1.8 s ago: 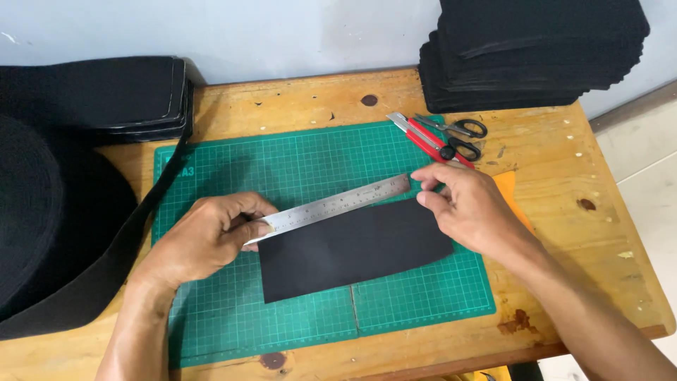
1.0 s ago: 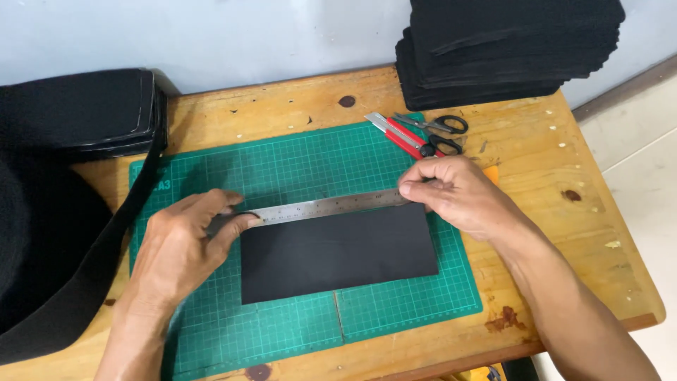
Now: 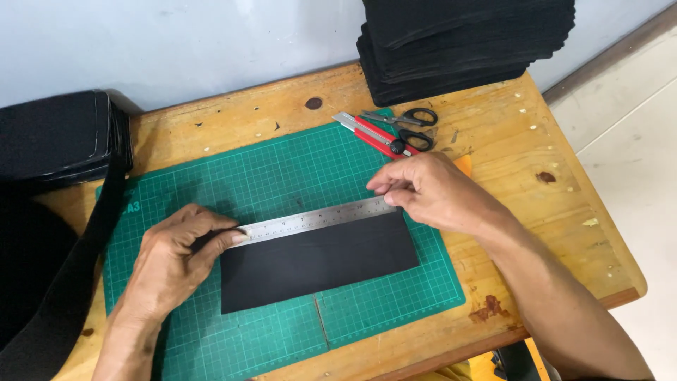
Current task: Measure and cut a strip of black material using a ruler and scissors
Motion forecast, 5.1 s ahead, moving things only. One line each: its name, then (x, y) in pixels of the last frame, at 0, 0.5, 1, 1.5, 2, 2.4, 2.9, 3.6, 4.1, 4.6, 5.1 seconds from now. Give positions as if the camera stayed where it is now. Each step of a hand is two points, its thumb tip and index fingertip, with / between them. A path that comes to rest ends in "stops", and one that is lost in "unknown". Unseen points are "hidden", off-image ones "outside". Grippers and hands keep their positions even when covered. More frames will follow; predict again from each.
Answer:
steel ruler: (296, 224) (296, 218) (293, 214) (292, 214) (287, 212) (286, 211) (284, 211) (284, 211) (284, 211) (269, 223) (290, 216)
left hand: (236, 238)/(238, 228) (230, 241)/(232, 219) (247, 266)/(236, 224) (239, 260)/(228, 218) (196, 237)/(219, 221) (199, 233)/(221, 215) (201, 232)/(221, 215) (201, 231)/(221, 215) (203, 229)/(221, 214) (185, 250)/(205, 236) (202, 245)/(217, 230)
right hand: (387, 195)/(368, 190) (389, 183)/(373, 181) (386, 178)/(373, 175) (386, 175)/(375, 172) (385, 178)/(377, 174) (387, 179)/(380, 174) (386, 181)/(379, 173) (383, 179)/(376, 172) (381, 179)/(374, 171) (369, 182)/(357, 178) (382, 179)/(367, 174)

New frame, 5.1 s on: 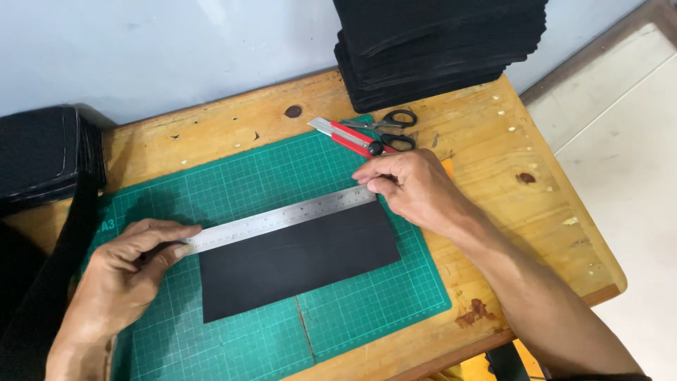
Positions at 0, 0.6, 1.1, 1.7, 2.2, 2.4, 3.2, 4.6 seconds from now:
steel ruler: (275, 220) (281, 214) (261, 223) (256, 226) (266, 265) (281, 275) (277, 281) (278, 286)
left hand: (182, 251)/(198, 235) (186, 242)/(202, 227) (167, 247)/(184, 232) (168, 250)/(184, 235) (173, 285)/(198, 283) (191, 293)/(217, 297) (192, 300)/(220, 289) (185, 304)/(212, 286)
right hand: (370, 182)/(355, 176) (376, 182)/(364, 174) (366, 191)/(357, 182) (364, 194)/(356, 183) (395, 226)/(383, 226) (398, 239)/(384, 239) (389, 248)/(378, 245) (394, 251)/(394, 261)

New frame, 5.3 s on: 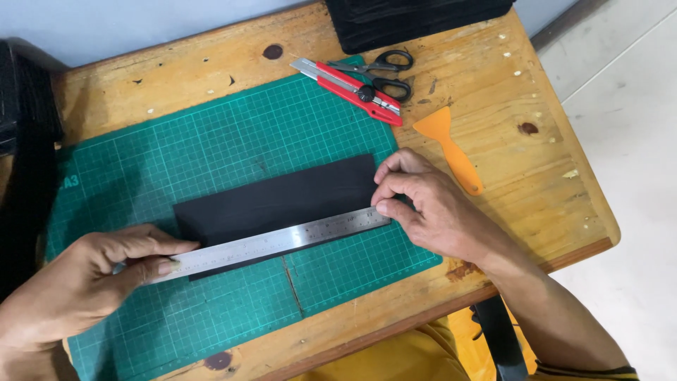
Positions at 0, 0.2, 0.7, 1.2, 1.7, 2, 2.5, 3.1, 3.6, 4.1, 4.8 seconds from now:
steel ruler: (262, 244) (264, 244) (287, 237) (275, 238) (276, 239) (275, 238) (265, 224) (179, 111) stops
black fabric strip: (282, 214) (282, 214) (282, 214) (282, 214) (282, 214) (282, 214) (282, 214) (285, 212) (288, 211) (229, 254) (228, 243)
black-handled scissors: (373, 71) (373, 71) (373, 71) (373, 71) (373, 71) (373, 71) (373, 71) (373, 71) (373, 71) (382, 64) (396, 61)
left hand: (169, 269)/(200, 250) (178, 266)/(206, 251) (187, 264)/(211, 247) (170, 272)/(198, 255) (177, 274)/(201, 249) (175, 274)/(201, 250) (146, 257)/(174, 253) (125, 163)/(141, 143) (244, 192)/(240, 156) (263, 182)/(242, 176) (240, 156)/(244, 147)
right hand: (379, 205)/(379, 213) (381, 203)/(379, 209) (401, 207)/(397, 210) (388, 202)/(381, 199) (386, 201)/(380, 200) (388, 201)/(382, 200) (396, 176)/(394, 191) (361, 202)/(355, 168) (368, 179)/(363, 169) (400, 70)/(402, 60) (403, 76)/(413, 51)

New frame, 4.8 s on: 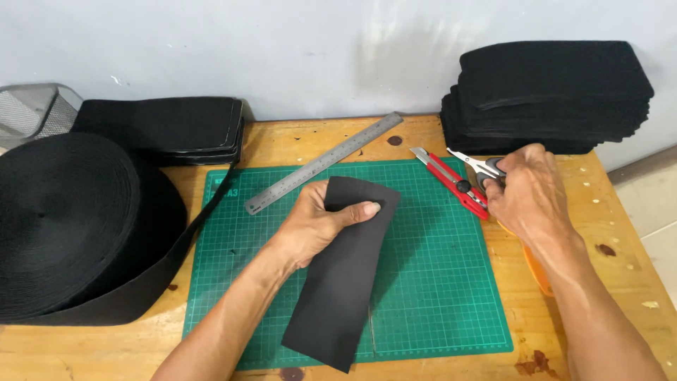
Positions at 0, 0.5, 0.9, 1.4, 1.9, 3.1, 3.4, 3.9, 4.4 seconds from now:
black fabric strip: (343, 270) (341, 267) (345, 271) (349, 271) (349, 273) (348, 275) (359, 283) (368, 286) (367, 288)
black-handled scissors: (484, 169) (415, 213) (407, 228) (400, 231) (401, 234) (399, 235) stops
left hand: (376, 208)/(376, 203) (371, 197)/(367, 187) (371, 200)/(350, 197) (375, 200)/(348, 199) (374, 203)/(348, 201) (370, 204)/(348, 203) (378, 209)/(347, 213) (381, 208)/(348, 219) (380, 209)/(347, 222)
right hand: (490, 181)/(502, 165) (410, 245)/(427, 230) (396, 249)/(409, 257) (392, 254)/(411, 261) (391, 255)/(409, 264) (391, 258)/(410, 266) (393, 259)/(409, 267) (387, 258)/(398, 263) (385, 264)/(394, 266)

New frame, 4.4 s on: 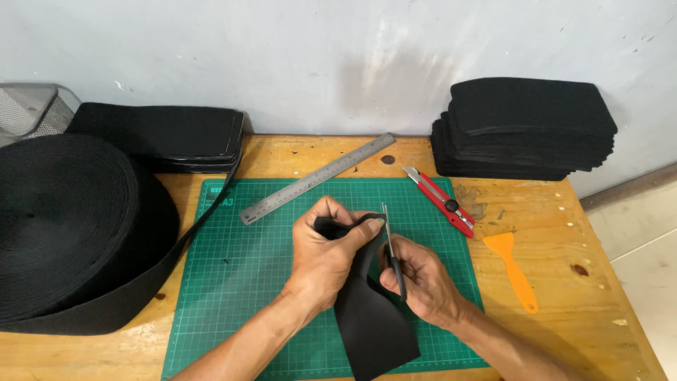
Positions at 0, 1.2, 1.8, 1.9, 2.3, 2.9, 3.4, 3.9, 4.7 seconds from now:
black fabric strip: (362, 298) (363, 302) (357, 300) (354, 300) (343, 298) (329, 295) (320, 292) stops
left hand: (378, 221)/(347, 232) (381, 227)/(349, 234) (378, 226)/(350, 231) (379, 226)/(348, 231) (377, 229)/(347, 231) (373, 232)/(342, 230) (368, 233)/(347, 226) stops
right hand: (382, 273)/(389, 277) (386, 278)/(378, 269) (385, 278)/(391, 280) (386, 279)/(390, 281) (386, 281)/(387, 280) (385, 282)/(392, 285) (375, 288)/(388, 290) stops

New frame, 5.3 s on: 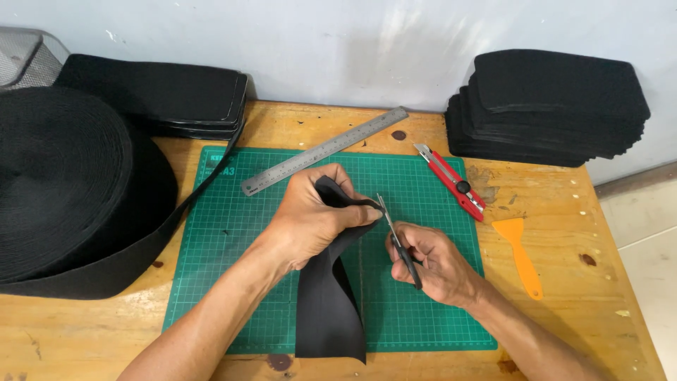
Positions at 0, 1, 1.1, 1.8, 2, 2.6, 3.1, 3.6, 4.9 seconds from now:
black fabric strip: (324, 270) (320, 268) (320, 268) (321, 267) (319, 263) (346, 262) (357, 267) (371, 291) (358, 230)
black-handled scissors: (397, 239) (397, 244) (397, 244) (401, 238) (421, 219) (444, 207) (463, 193) (448, 195) (455, 186)
left hand: (376, 212)/(356, 204) (366, 216)/(352, 206) (365, 217)/(351, 207) (366, 217)/(351, 206) (372, 207)/(353, 197) (369, 181)/(341, 181) (373, 185)/(359, 178) (408, 231)/(397, 218) (386, 215)/(371, 190)
right hand: (386, 270)/(396, 271) (384, 275)/(402, 274) (383, 276)/(403, 275) (388, 266)/(410, 271) (414, 240)/(416, 256) (443, 227)/(421, 241) (446, 214)/(427, 189) (421, 220)/(449, 191) (430, 206)/(450, 194)

